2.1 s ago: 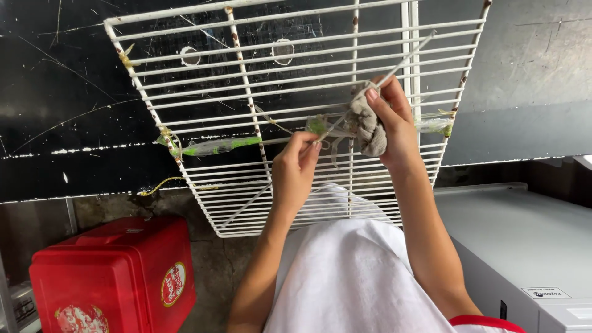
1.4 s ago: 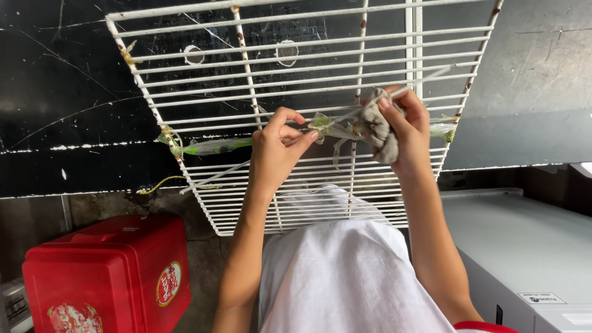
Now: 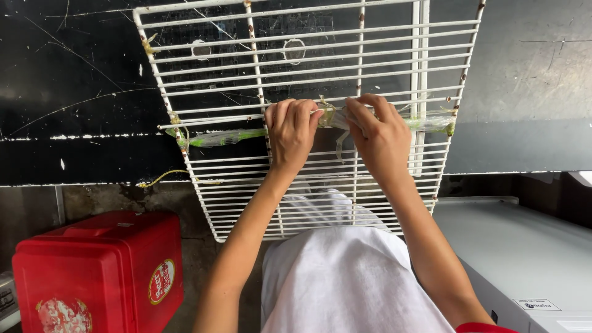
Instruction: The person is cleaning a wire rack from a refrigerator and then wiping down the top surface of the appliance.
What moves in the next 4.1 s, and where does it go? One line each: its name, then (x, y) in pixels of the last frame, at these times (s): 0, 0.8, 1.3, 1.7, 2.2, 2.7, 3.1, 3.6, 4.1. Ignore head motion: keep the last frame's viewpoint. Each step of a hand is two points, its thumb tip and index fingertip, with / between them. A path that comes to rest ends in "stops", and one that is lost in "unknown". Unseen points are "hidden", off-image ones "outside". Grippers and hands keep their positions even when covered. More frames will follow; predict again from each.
white wire rack: (314, 137) (312, 132) (314, 126) stops
grey cleaning cloth: (352, 118) (356, 114) (356, 113) (353, 115) (355, 108) (356, 129) (351, 130) (377, 128) (358, 132)
thin white rod: (310, 111) (304, 98) (303, 99) (306, 100) (303, 102) (312, 136) (313, 132) stops
left hand: (325, 107)/(317, 106) (322, 99)/(295, 98) (313, 98)/(306, 90) (317, 95)/(304, 101) (302, 107)/(302, 98) (307, 140)/(309, 138) (304, 137)/(313, 131) (302, 132)/(311, 127) (326, 138)/(328, 128)
right hand: (354, 113)/(350, 104) (352, 107)/(356, 102) (355, 106)/(353, 94) (353, 110)/(350, 98) (353, 110)/(348, 90) (353, 127)/(355, 127) (354, 129)/(357, 118) (372, 127)/(376, 119) (357, 140)/(360, 124)

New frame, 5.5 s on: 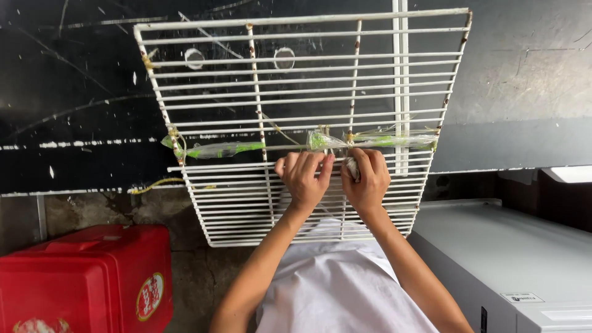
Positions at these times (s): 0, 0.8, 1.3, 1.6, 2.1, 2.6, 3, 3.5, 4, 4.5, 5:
white wire rack: (307, 148) (305, 153) (305, 150) (303, 153) (305, 151) (300, 146) (299, 142) (285, 144) (271, 145) (276, 145) (298, 151)
grey cleaning cloth: (353, 167) (338, 113) (376, 109) (376, 119) (344, 124) (334, 122) (299, 118) (247, 124) (218, 120) (214, 157) (253, 175)
thin white rod: (301, 163) (304, 167) hidden hidden hidden hidden (297, 155) (284, 156) (270, 160) (272, 159) (294, 161)
left hand: (335, 154)/(326, 159) (319, 163)/(310, 165) (312, 133)/(314, 117) (317, 133)/(315, 124) (318, 130)/(317, 122) (300, 141)/(289, 119) (276, 149)/(268, 132) (245, 153)/(235, 145) (199, 155)/(193, 145) (190, 155)/(198, 145) (226, 159)/(222, 158)
right hand: (347, 160)/(351, 152) (322, 123)/(337, 99) (373, 114)/(377, 96) (386, 107)/(391, 107) (350, 118)/(350, 114) (332, 121)/(329, 109) (296, 118)/(295, 111) (239, 124)/(238, 111) (225, 119)/(211, 108) (222, 157)/(215, 147) (263, 185)/(259, 169)

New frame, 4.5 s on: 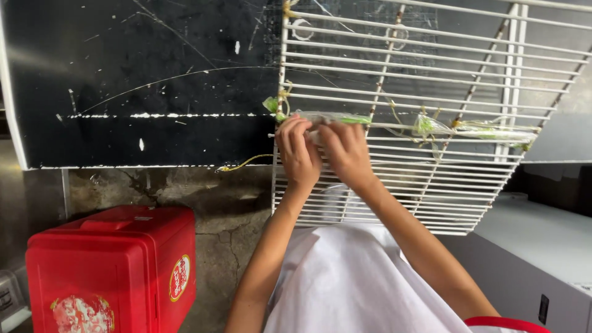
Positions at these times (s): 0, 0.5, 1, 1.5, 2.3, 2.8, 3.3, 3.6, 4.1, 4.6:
white wire rack: (407, 125) (419, 133) (423, 136) (414, 130) (434, 129) (408, 134) (467, 157) (471, 200) (506, 293) (534, 311)
grey cleaning cloth: (319, 137) (350, 158) (521, 202) (491, 187) (532, 71) (497, 71) (566, 120) (551, 205) (535, 304) outside
thin white rod: (400, 140) (413, 144) (420, 146) (413, 147) (435, 141) (405, 146) hidden hidden hidden hidden
left hand: (304, 133)/(313, 122) (338, 139)/(335, 137) (442, 169)/(449, 169) (487, 165)/(491, 164) (483, 107)/(500, 85) (473, 53)/(481, 17) (526, 109)/(524, 104) (535, 208)/(538, 205) (533, 308)/(524, 304) (575, 323)/(556, 314)
right hand: (327, 137)/(322, 126) (357, 168)/(358, 151) (526, 194)/(529, 195) (488, 190)/(503, 175) (517, 62)/(541, 36) (483, 48)/(502, 33) (547, 122)/(574, 107) (531, 203)/(567, 194) (532, 293)/(554, 301) (590, 322)/outside

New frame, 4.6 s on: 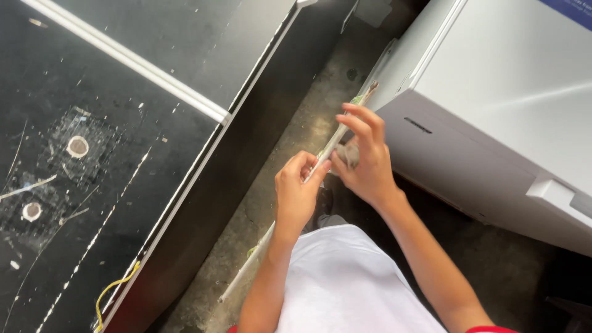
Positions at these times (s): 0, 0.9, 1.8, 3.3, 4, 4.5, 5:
white wire rack: (301, 190) (348, 74) (344, 66) hidden hidden (314, 65) (314, 65)
grey cleaning cloth: (348, 154) (347, 104) (351, 68) hidden (332, 61) (347, 45) (238, 87)
left hand: (329, 164)/(318, 172) (371, 78)/(359, 76) (354, 59)/(351, 51) (330, 64)/(326, 55) (344, 60)/(337, 53) (346, 33)/(344, 36) (230, 90)/(230, 90)
right hand: (335, 152)/(339, 124) (336, 99)/(342, 101) (343, 73)/(344, 76) (319, 72)/(319, 75) (325, 58)/(327, 56) (336, 49)/(351, 39) (231, 98)/(241, 73)

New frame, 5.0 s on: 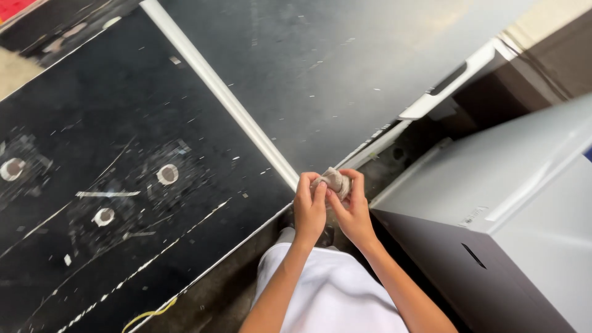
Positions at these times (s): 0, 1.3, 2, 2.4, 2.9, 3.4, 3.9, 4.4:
grey cleaning cloth: (333, 183) (339, 98) (385, 80) (393, 96) (465, 13) (337, 11) (309, 23) (309, 30)
left hand: (325, 184)/(323, 181) (351, 102)/(332, 92) (360, 84)/(360, 81) (361, 61)/(373, 66) (423, 22)/(419, 25) (340, 10)/(330, 4) (293, 5)/outside (259, 26)/(251, 20)
right hand: (325, 192)/(339, 172) (340, 103)/(335, 77) (428, 46)/(401, 53) (402, 78)/(393, 81) (462, 15)/(463, 6) (339, 25)/(329, 22) (306, 32)/(300, 28) (311, 42)/(304, 33)

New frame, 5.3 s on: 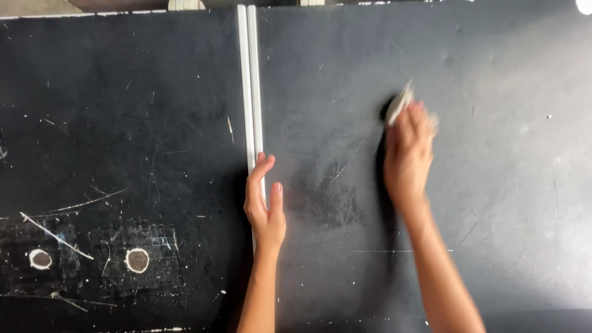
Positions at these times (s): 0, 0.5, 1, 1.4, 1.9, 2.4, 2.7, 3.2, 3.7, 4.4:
grey cleaning cloth: (409, 111) (418, 99) (358, 198) (563, 196) outside outside outside outside outside outside
left hand: (277, 179)/(274, 160) (301, 200)/(286, 180) (362, 209)/(352, 195) (461, 209)/(454, 194) (549, 235)/(549, 222) outside outside outside outside outside
right hand: (385, 129)/(390, 111) (390, 112)/(396, 94) (359, 211)/(356, 199) (533, 207)/(540, 192) outside outside outside outside outside outside

